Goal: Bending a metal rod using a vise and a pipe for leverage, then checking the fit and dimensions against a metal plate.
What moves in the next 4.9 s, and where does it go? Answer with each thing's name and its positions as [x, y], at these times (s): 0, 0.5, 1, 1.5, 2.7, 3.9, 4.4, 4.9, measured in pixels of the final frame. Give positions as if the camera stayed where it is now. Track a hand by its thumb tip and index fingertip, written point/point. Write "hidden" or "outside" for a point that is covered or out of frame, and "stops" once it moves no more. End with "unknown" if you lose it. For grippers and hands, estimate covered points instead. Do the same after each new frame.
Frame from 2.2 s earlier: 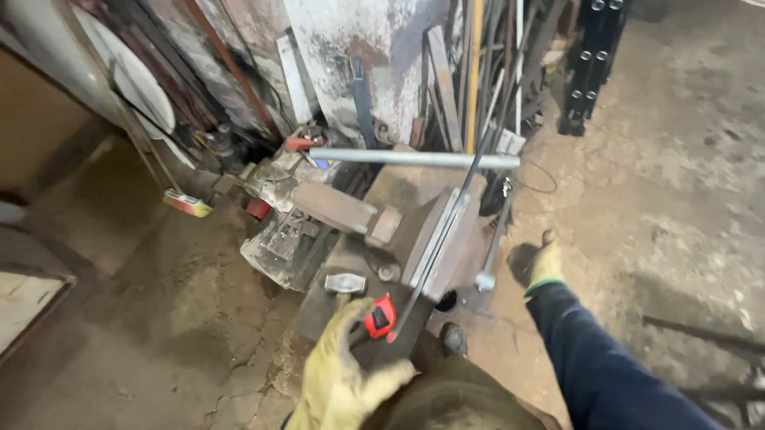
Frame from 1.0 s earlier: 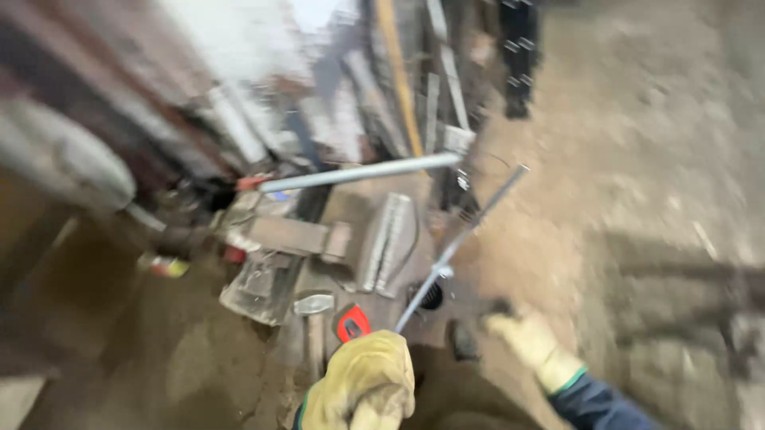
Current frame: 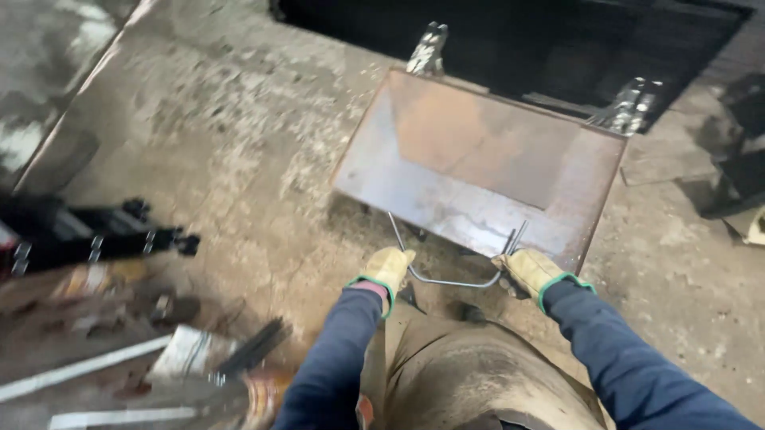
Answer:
bent metal rod: [454, 283] [450, 238] [441, 246] [434, 243] [440, 262] [457, 178] stops
left hand: [412, 252]/[407, 264] [421, 199]/[404, 209] [402, 209]/[407, 215] [394, 211]/[402, 208] [386, 259]/[403, 249] [436, 130]/[421, 143] [438, 129]/[423, 143] [435, 127]/[426, 139]
right hand: [495, 256]/[501, 276] [489, 227]/[498, 253] [484, 221]/[493, 243] [489, 210]/[496, 242] [500, 270]/[504, 284] [492, 147]/[498, 172] [500, 149]/[496, 155] [494, 147]/[495, 158]

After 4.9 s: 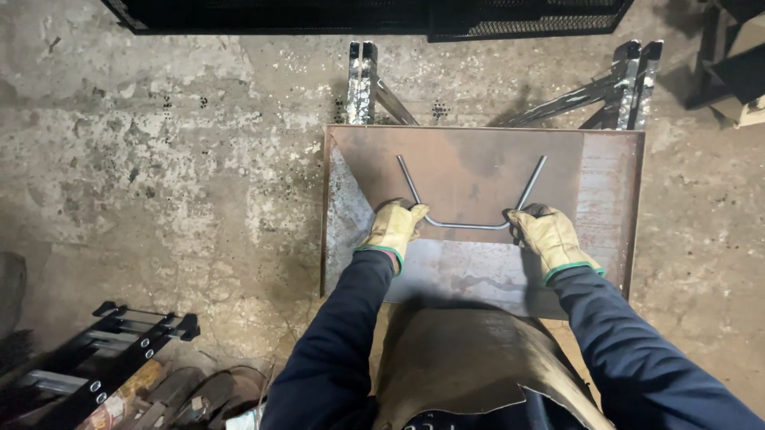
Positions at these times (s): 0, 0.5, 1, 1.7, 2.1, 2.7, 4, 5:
left hand: [426, 207]/[418, 220] [429, 205]/[417, 225] [429, 204]/[416, 221] [425, 208]/[411, 220] [426, 205]/[414, 219] [422, 199]/[411, 219] [433, 183]/[419, 205] [426, 186]/[407, 211]
right hand: [509, 211]/[514, 224] [509, 211]/[516, 225] [513, 210]/[515, 221] [502, 216]/[520, 222] [503, 216]/[518, 224] [525, 211]/[518, 220] [525, 171]/[541, 177] [526, 175]/[541, 184]

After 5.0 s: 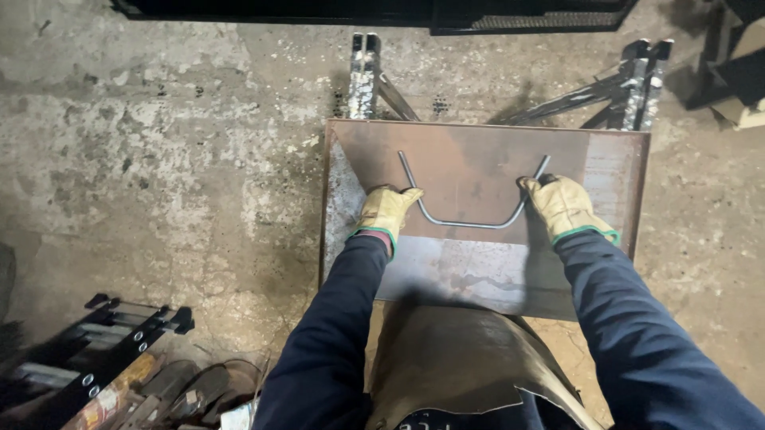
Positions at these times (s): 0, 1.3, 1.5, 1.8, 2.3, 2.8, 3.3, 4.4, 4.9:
bent metal rod: [467, 225] [470, 223] [469, 225] [473, 226] [477, 245] [437, 313] outside outside outside
left hand: [422, 191]/[403, 216] [425, 188]/[405, 220] [424, 191]/[408, 217] [431, 188]/[414, 221] [424, 247]/[422, 252] outside/[472, 425] outside outside outside
right hand: [523, 180]/[538, 188] [530, 180]/[538, 189] [542, 182]/[540, 193] [531, 206]/[540, 214] [531, 230]/[542, 228] [431, 342]/[419, 341] outside outside outside

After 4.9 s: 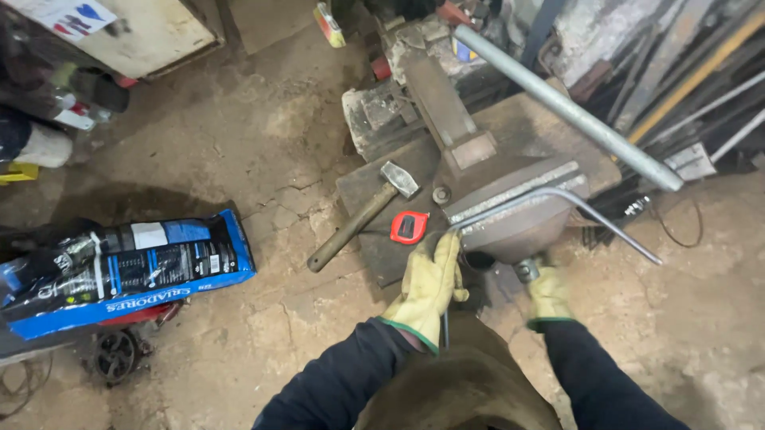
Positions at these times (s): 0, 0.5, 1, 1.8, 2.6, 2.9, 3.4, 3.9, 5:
bent metal rod: [502, 207] [510, 206] [500, 210] [498, 209] [494, 196] [480, 220] stops
galvanized steel pipe: [567, 107] [567, 107] [567, 107] [567, 107] [567, 107] [536, 151] [619, 173] [636, 186] outside
vise handle: [527, 271] [487, 300] [491, 293] [548, 261] [503, 269] [493, 297] stops
left hand: [452, 234]/[458, 246] [462, 238]/[463, 250] [456, 245]/[458, 257] [457, 247]/[458, 252] [442, 273]/[450, 280] [426, 288]/[433, 298] [401, 307]/[400, 310] [441, 303]/[430, 317] unknown
right hand: [524, 269]/[524, 259] [489, 318]/[470, 304] [524, 299]/[530, 276] [578, 250]/[587, 240] [498, 314]/[505, 319] [631, 230]/[668, 218] [629, 235]/[650, 227] [645, 251]/[664, 259] [481, 376]/[474, 374]

